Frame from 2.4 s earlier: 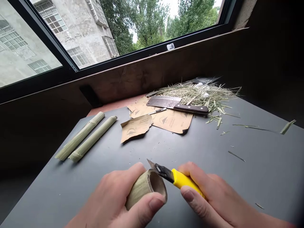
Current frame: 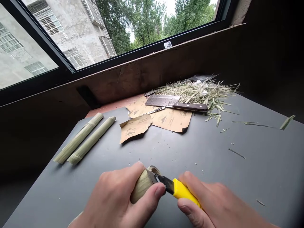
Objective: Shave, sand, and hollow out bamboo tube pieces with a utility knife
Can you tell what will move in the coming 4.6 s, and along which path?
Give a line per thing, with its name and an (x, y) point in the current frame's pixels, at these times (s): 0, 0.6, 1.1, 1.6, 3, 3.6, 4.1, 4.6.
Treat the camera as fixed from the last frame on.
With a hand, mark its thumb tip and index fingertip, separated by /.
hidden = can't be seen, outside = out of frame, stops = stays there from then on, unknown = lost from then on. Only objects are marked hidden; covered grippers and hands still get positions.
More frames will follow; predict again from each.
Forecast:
thick hollow bamboo tube: (143, 182) (124, 174) (113, 149) (132, 176) (125, 162) (126, 149) (97, 153) (95, 159)
yellow utility knife: (179, 189) (193, 149) (178, 141) (175, 190) (156, 145) (149, 133) (152, 145) (155, 155)
left hand: (160, 183)/(140, 201) (146, 180)/(128, 172) (134, 159)/(115, 139) (160, 217)/(147, 168) (147, 202)/(132, 143) (141, 162)/(135, 133) (124, 168)/(105, 135) (133, 190)/(108, 141)
right hand: (176, 193)/(182, 203) (188, 153)/(198, 171) (172, 161)/(182, 160) (170, 211)/(178, 188) (137, 152)/(148, 160) (127, 143)/(140, 149) (144, 154)/(161, 157) (148, 169)/(171, 164)

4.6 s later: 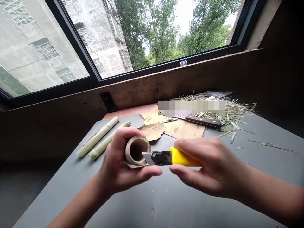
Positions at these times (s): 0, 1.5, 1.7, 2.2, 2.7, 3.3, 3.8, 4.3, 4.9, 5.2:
thick hollow bamboo tube: (137, 151) (139, 159) (139, 165) (142, 163) (140, 164) (143, 169) (141, 166) (141, 169) (142, 167) (147, 180)
yellow utility knife: (176, 157) (180, 161) (180, 164) (180, 157) (181, 163) (181, 160) (185, 164) (181, 164) (180, 162) (184, 164)
left hand: (164, 178)/(145, 140) (169, 183)/(148, 146) (167, 186)/(149, 151) (170, 172)/(151, 149) (171, 185)/(150, 148) (165, 174)/(153, 152) (176, 199)/(153, 152) (164, 179)/(152, 153) (163, 173)/(151, 151) (170, 183)/(159, 160)
right hand: (171, 167)/(191, 167) (176, 173)/(197, 171) (177, 175)/(197, 174) (175, 164)/(189, 165) (178, 176)/(199, 173) (175, 169)/(188, 168) (178, 175)/(191, 169) (174, 174)/(194, 174) (174, 172)/(195, 171) (178, 178)/(198, 171)

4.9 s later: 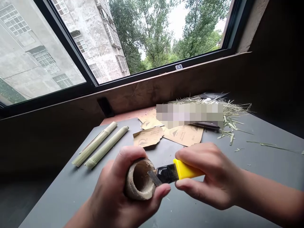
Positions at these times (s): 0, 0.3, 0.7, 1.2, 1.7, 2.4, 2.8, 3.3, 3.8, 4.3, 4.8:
thick hollow bamboo tube: (141, 179) (146, 194) (144, 200) (147, 199) (147, 195) (149, 167) (137, 161) (137, 171) (146, 181) (139, 168) (138, 169)
yellow utility knife: (181, 170) (185, 172) (189, 180) (187, 181) (186, 165) (184, 151) (179, 166) (180, 174) (180, 170) (185, 175) (182, 179)
left hand: (164, 184)/(150, 161) (170, 195)/(158, 171) outside/(161, 176) (175, 204)/(160, 177) (174, 196)/(156, 174) (166, 180)/(154, 157) (158, 174)/(140, 147) (168, 188)/(143, 159) (166, 181)/(151, 168) (165, 206)/(152, 160) (169, 195)/(147, 161)
right hand: (175, 182)/(197, 179) (180, 188)/(200, 180) (185, 200)/(208, 180) (179, 196)/(203, 184) (179, 176)/(193, 173) (164, 154)/(166, 165) (168, 178)/(192, 180) (172, 187)/(194, 186) (175, 181)/(197, 185) (176, 190)/(202, 186) (172, 193)/(199, 192)

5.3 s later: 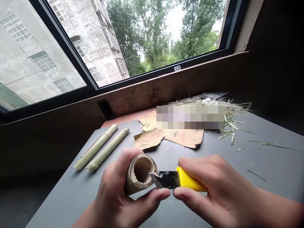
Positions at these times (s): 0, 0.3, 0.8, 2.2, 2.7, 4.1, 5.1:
thick hollow bamboo tube: (140, 174) (140, 177) (139, 172) (139, 175) (140, 183) (141, 186) (142, 188)
yellow utility knife: (183, 179) (183, 174) (185, 179) (185, 182) (184, 186) (185, 186) (186, 183)
left hand: (167, 191)/(149, 165) (164, 184)/(149, 168) (170, 209)/(146, 163) (167, 216)/(143, 160) (169, 196)/(147, 167) (173, 203)/(148, 172) (171, 206)/(150, 172)
right hand: (173, 190)/(201, 192) (174, 188)/(201, 192) (175, 193)/(203, 190) (174, 197)/(204, 195) (171, 197)/(202, 199) (173, 199)/(201, 196) (176, 198)/(202, 194)

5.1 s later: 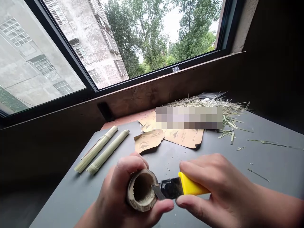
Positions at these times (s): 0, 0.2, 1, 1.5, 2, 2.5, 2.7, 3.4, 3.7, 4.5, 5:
thick hollow bamboo tube: (142, 189) (143, 191) (142, 182) (142, 186) (141, 184) (142, 185) (143, 182) (146, 186) (144, 182) (142, 163) (142, 167)
yellow utility knife: (186, 184) (186, 184) (186, 186) (184, 188) (187, 183) (185, 183) (185, 180) (185, 177) (186, 169) (181, 175) (180, 179)
left hand: (171, 207)/(149, 174) (169, 201)/(150, 177) outside/(150, 163) (178, 214)/(152, 168) outside/(152, 168) (174, 201)/(152, 167) (169, 190)/(152, 169) (168, 184)/(153, 173) (166, 188)/(151, 173) (148, 178)/(148, 144) (150, 185)/(144, 149)
right hand: (177, 199)/(202, 194) (175, 196)/(201, 193) (176, 202)/(204, 197) (172, 201)/(199, 199) (178, 197)/(205, 192) (176, 198)/(202, 193) (175, 192)/(201, 190) (174, 188)/(198, 185) (178, 179)/(199, 181) (170, 186)/(195, 186) (168, 191)/(193, 192)

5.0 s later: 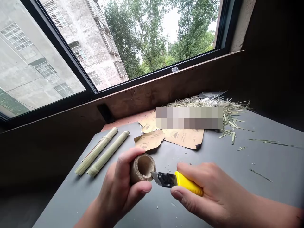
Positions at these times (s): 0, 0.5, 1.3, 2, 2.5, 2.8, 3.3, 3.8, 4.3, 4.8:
thick hollow bamboo tube: (142, 169) (140, 171) (143, 179) (143, 174) (143, 175) (144, 177) (143, 179) (144, 184) (145, 188) (147, 190)
yellow utility knife: (181, 181) (181, 186) (183, 191) (182, 185) (180, 184) (179, 180) (183, 184) (183, 190) (183, 189) (184, 188)
left hand: (150, 188)/(144, 151) (171, 200)/(144, 154) (170, 206)/(149, 163) (167, 193)/(150, 162) (166, 196)/(149, 162) (164, 189)/(153, 164) (173, 208)/(149, 163) (177, 216)/(150, 168) (176, 207)/(154, 171) (178, 205)/(155, 172)
right hand: (168, 194)/(194, 194) (168, 197)/(193, 196) (177, 202)/(191, 207) (176, 195)/(189, 195) (173, 195)/(186, 193) (172, 193)/(184, 190) (174, 195)/(194, 194) (174, 203)/(193, 199) (174, 203)/(194, 200) (177, 204)/(189, 193)

